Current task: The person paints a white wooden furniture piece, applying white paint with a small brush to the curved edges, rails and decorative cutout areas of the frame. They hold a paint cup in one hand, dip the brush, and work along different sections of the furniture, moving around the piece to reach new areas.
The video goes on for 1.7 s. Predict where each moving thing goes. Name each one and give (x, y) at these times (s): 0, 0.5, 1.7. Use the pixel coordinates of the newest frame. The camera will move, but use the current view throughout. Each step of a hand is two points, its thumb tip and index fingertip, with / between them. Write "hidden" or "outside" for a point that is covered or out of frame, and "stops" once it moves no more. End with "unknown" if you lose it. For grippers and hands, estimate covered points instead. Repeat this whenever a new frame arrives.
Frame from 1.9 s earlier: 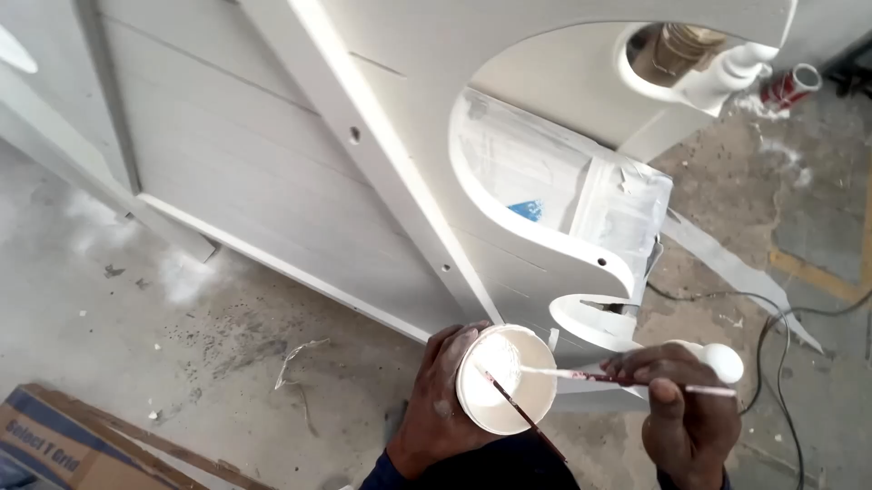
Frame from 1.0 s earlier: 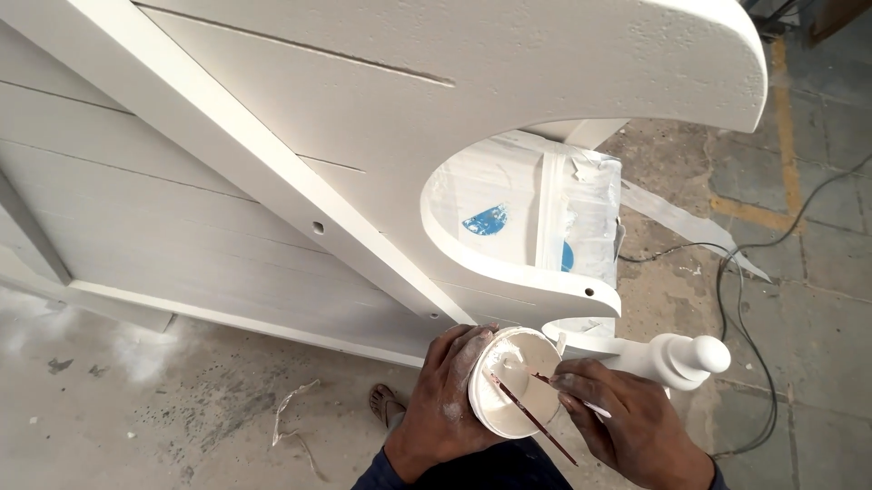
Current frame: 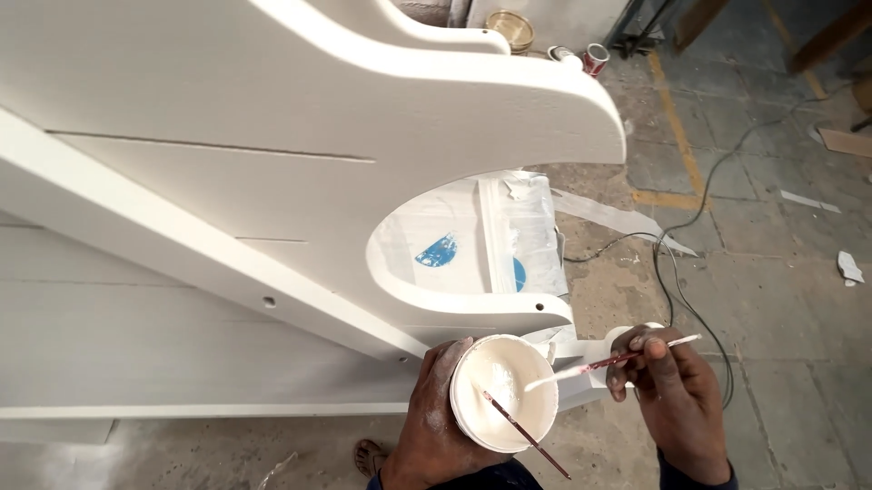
thin red paintbrush with white-tipped handle: (613, 361) (644, 318) (596, 322)
right hand: (662, 345)/(635, 348) (680, 317)/(666, 307) (593, 329)/(602, 312)

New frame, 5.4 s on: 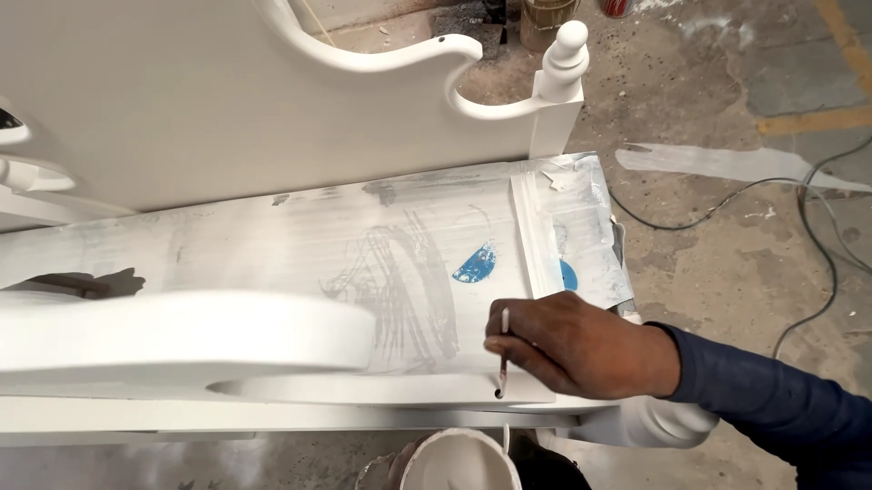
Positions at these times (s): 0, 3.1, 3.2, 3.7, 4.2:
thin red paintbrush with white-tipped handle: (503, 355) (458, 402) (439, 410) outside outside
right hand: (493, 350)/(510, 352) (487, 399)/(493, 386) (466, 406)/(468, 394) outside outside

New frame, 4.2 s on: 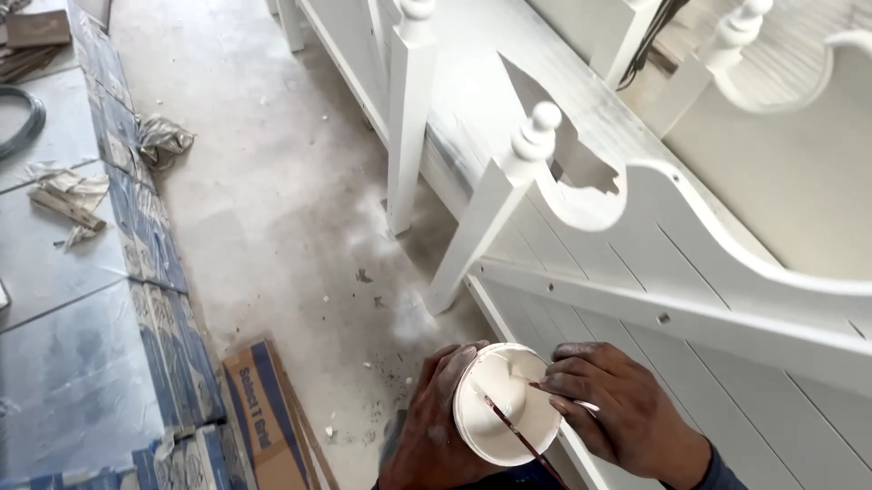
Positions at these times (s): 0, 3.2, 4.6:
white paint cup with spare brush: (508, 404) (548, 203) (540, 226)
thin red paintbrush with white-tipped handle: (556, 391) (717, 294) (664, 284)
left hand: (527, 429)/(468, 338) (513, 243)/(545, 187) (535, 258)/(559, 192)
right hand: (554, 399)/(555, 381) (737, 296)/(735, 300) (652, 286)/(675, 272)

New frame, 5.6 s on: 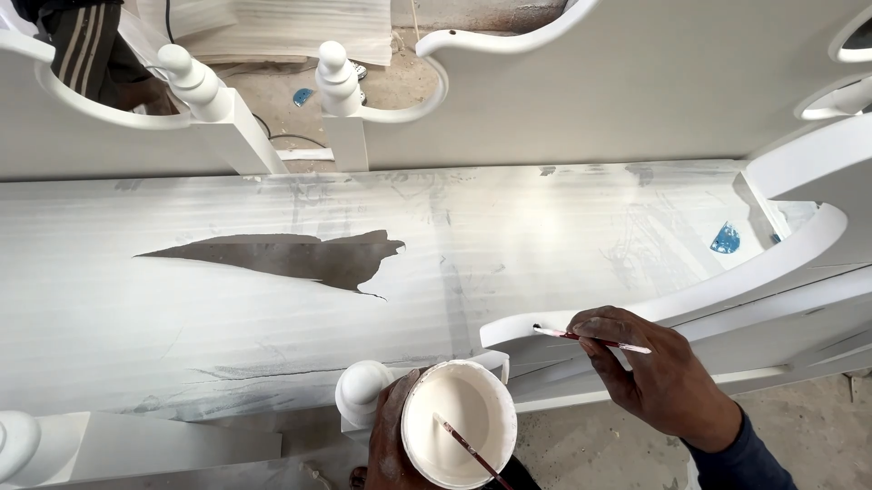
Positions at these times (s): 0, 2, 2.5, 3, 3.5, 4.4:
thin red paintbrush with white-tipped handle: (591, 340) (554, 297) (561, 300) (559, 307) (554, 351) (546, 336)
right hand: (582, 348)/(582, 323) (548, 300)/(539, 274) (558, 297)/(562, 284) (555, 309)/(563, 295) (566, 373)/(536, 330) (555, 361)/(535, 334)

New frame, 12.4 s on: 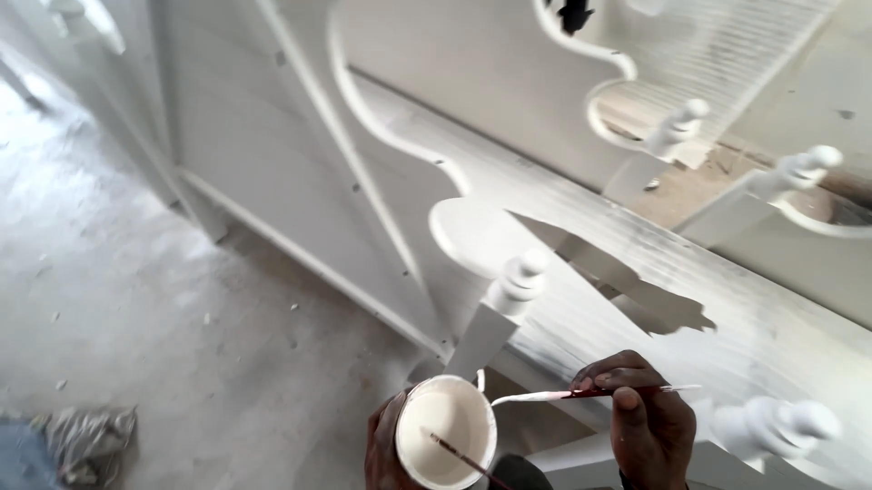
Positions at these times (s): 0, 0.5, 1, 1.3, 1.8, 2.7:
thin red paintbrush with white-tipped handle: (595, 392) (577, 418) (579, 444) (620, 489) (607, 483) outside
right hand: (636, 401)/(608, 390) (580, 413)/(581, 397) (570, 456)/(573, 438) (631, 486)/(638, 479) outside/(605, 489) outside

